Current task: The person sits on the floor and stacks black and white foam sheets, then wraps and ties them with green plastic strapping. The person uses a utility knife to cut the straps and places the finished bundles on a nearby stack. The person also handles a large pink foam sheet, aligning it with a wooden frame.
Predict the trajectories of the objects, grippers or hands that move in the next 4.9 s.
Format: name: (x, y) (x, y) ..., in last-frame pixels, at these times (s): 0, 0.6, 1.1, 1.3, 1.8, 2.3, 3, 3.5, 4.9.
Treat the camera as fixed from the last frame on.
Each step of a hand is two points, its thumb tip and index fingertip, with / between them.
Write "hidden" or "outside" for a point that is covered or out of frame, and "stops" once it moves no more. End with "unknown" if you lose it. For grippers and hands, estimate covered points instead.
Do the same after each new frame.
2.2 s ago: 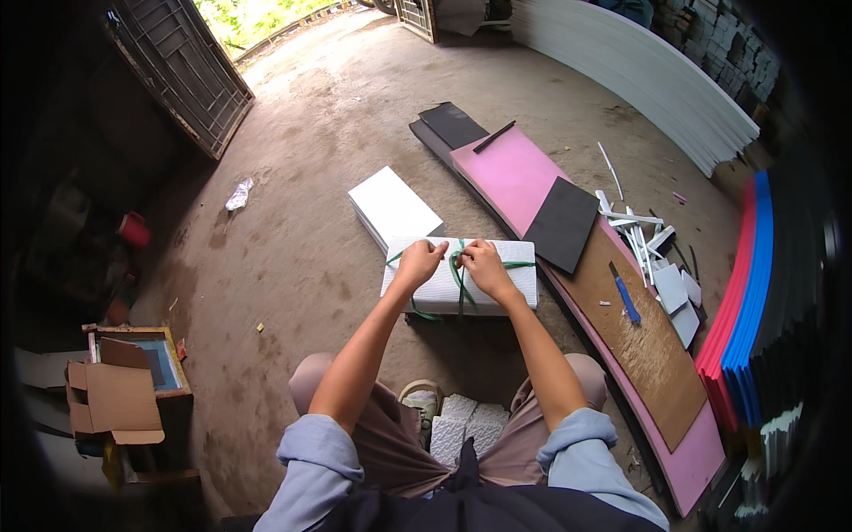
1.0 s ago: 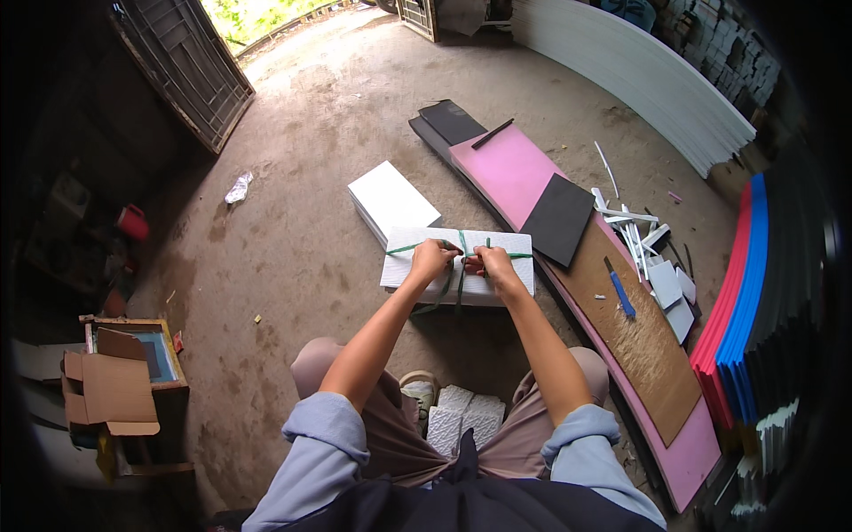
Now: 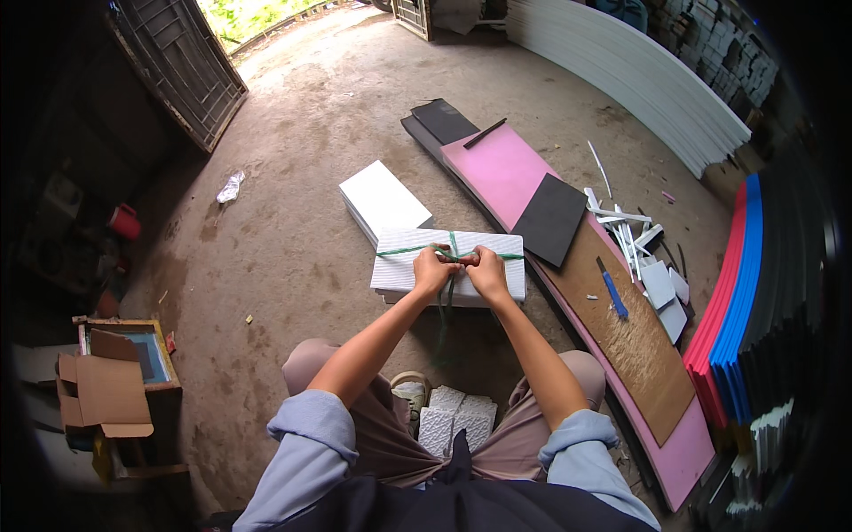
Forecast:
left hand: (459, 267)/(445, 249) (452, 265)/(438, 255) (469, 269)/(465, 259) (460, 244)/(453, 253) (459, 240)/(463, 241) (440, 223)/(444, 224) (434, 217)/(422, 226) (398, 207)/(390, 194) (447, 257)/(449, 249)
right hand: (468, 265)/(468, 258) (458, 261)/(464, 256) (465, 245)/(464, 250) (467, 238)/(463, 245) (458, 262)/(463, 253) (440, 264)/(458, 253) (441, 266)/(457, 255) (445, 264)/(458, 255) (457, 254)/(463, 243)

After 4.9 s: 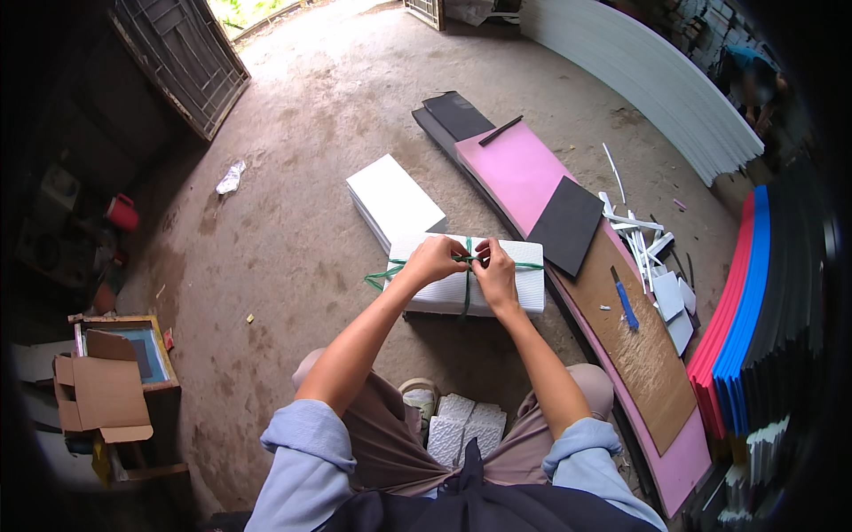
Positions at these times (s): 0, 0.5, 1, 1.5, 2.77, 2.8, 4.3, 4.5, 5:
green plastic strap: (470, 261) (471, 266) (469, 258) (474, 257) (471, 275) (471, 274) (453, 269) (461, 267) (464, 260)
left hand: (464, 265)/(465, 256) (468, 251)/(467, 243) (467, 247)/(461, 239) (476, 249)/(466, 243) (447, 290)/(456, 310) (446, 291)/(455, 312) (449, 278)/(450, 288) (454, 270)/(450, 271) (454, 245)/(458, 248)
right hand: (474, 261)/(481, 250) (477, 262)/(477, 253) (494, 233)/(492, 236) (516, 217)/(504, 229) (495, 207)/(488, 217) (495, 208)/(487, 218) (463, 270)/(465, 265) (467, 269)/(464, 262) (464, 261)/(460, 236)

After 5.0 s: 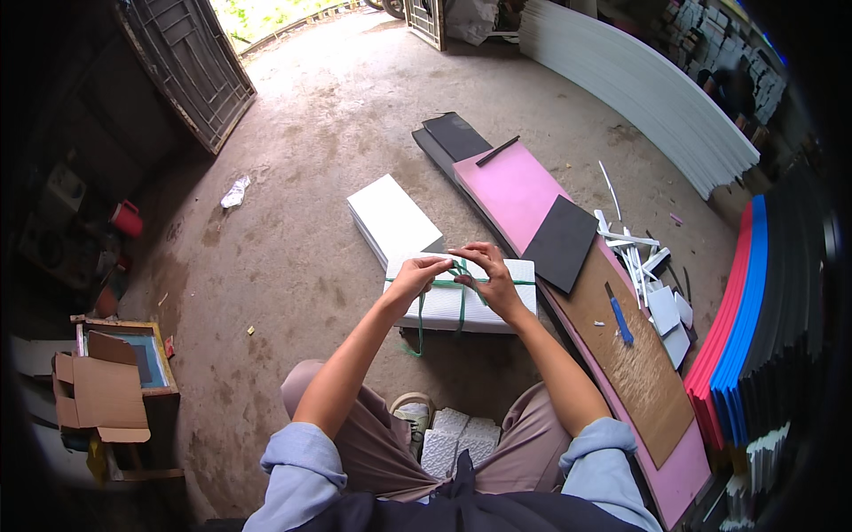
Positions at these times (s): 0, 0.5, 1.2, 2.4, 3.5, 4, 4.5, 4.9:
blue utility knife: (619, 317) (619, 317) (619, 317) (619, 317) (619, 317) (619, 311) (580, 271) (514, 231)
left hand: (449, 263)/(453, 266) (447, 266)/(443, 270) (451, 287)/(460, 297) (447, 290)/(448, 298) (612, 336)/(609, 326) (613, 318)/(607, 310) (551, 292)/(553, 288) (465, 274)/(453, 279)
right hand: (458, 278)/(454, 254) (486, 243)/(475, 253) (483, 217)/(477, 234) (500, 229)/(497, 250) (629, 344)/(631, 346) (613, 328)/(619, 325) (571, 285)/(573, 285) (488, 235)/(498, 235)

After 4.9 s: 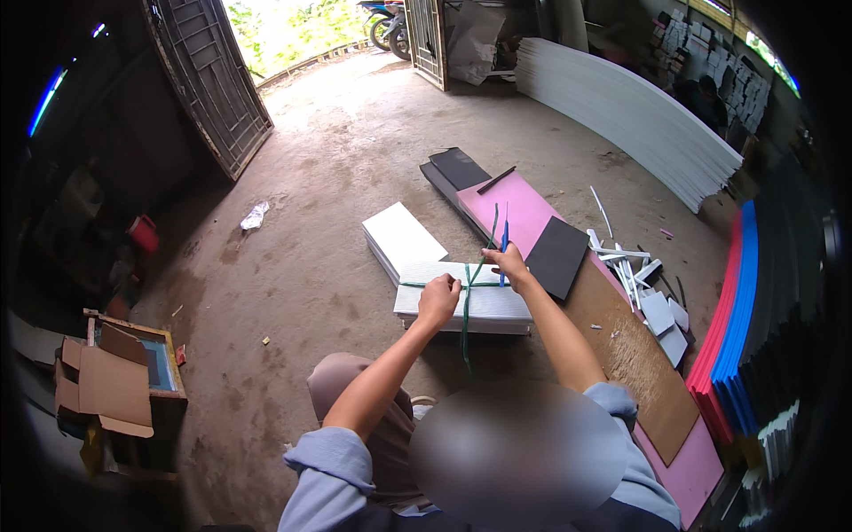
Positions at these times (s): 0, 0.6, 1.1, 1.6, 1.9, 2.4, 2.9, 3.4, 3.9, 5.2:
green strap offcut: hidden hidden hidden hidden hidden (443, 308) (590, 300) (648, 275) (647, 305) (654, 307)
blue utility knife: (505, 243) (490, 318) (496, 310) (459, 316) (453, 317) (526, 278) (608, 348) (625, 357) stops
left hand: (463, 281)/(453, 287) (469, 289)/(451, 299) (449, 291)/(445, 305) (443, 294)/(443, 304) (439, 296)/(440, 306) (436, 268)/(439, 282) (602, 277)/(607, 279) (644, 268)/(645, 264) (626, 314)/(629, 294) (631, 497)/(646, 485)
right hand: (483, 249)/(492, 249) (467, 317)/(478, 319) (488, 318)/(490, 319) (458, 332)/(469, 331) (450, 331)/(462, 329) (536, 291)/(541, 280) (606, 361)/(610, 359) (660, 282)/(656, 278) (642, 316)/(649, 299) unknown

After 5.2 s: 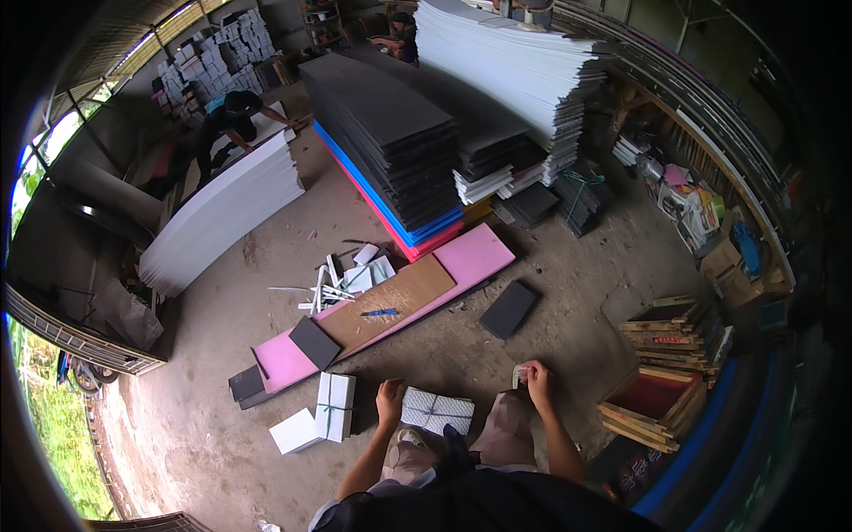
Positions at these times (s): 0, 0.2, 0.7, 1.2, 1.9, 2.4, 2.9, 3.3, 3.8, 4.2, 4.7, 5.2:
stack of black foam sheets: (509, 309) (509, 309) (509, 309) (509, 309) (520, 304) (493, 283) (281, 446) (277, 490) (317, 468) (322, 464) (310, 468) (310, 468)
left hand: (401, 387)/(401, 380) (437, 365)/(435, 360) (482, 339)/(480, 336) (490, 320)/(483, 308) (505, 312)/(492, 313) (489, 319)/(457, 309) (297, 469)/(282, 471) (292, 501)/(296, 499) (331, 471)/(328, 477) (345, 463)/(335, 478) (309, 462)/(296, 467) (336, 420)/(328, 422)
right hand: (529, 367)/(523, 367) (556, 354)/(550, 354) (575, 328)/(570, 327) (518, 328)/(523, 327) (529, 317)/(537, 315) (522, 297)/(522, 279) (314, 444)/(311, 422) (286, 475)/(285, 463) (327, 454)/(319, 445) (338, 453)/(320, 447) (300, 423)/(297, 422) (340, 407)/(329, 402)

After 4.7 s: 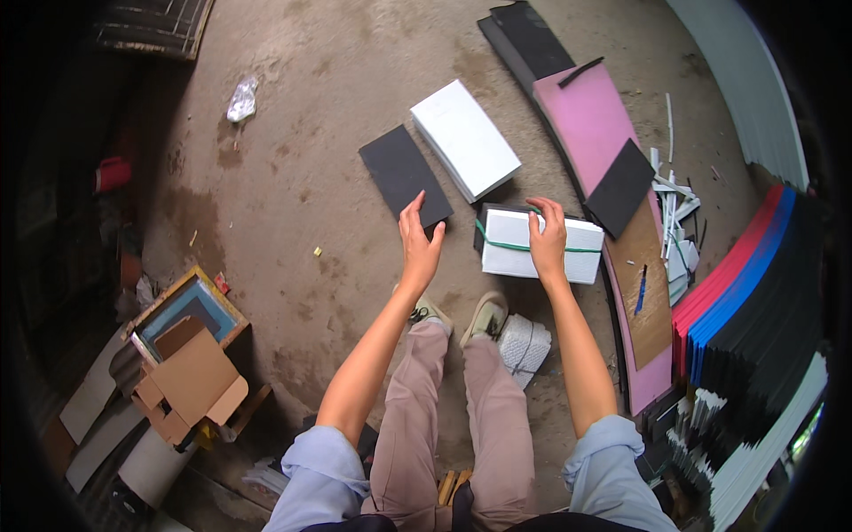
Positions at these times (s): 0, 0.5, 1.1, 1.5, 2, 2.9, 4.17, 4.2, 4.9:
bundle of white and black foam sheets: (538, 245) (537, 244) (561, 279) (727, 420) hidden hidden hidden hidden hidden
green plastic strap: (532, 247) (546, 247) (580, 287) hidden hidden hidden hidden hidden hidden
left hand: (444, 229)/(423, 195) (520, 251)/(517, 239) (559, 280)/(548, 272) (627, 498)/(705, 485) unknown
right hand: (532, 214)/(531, 201) (543, 260)/(553, 242) (567, 284)/(581, 271) (756, 443)/(782, 430) unknown

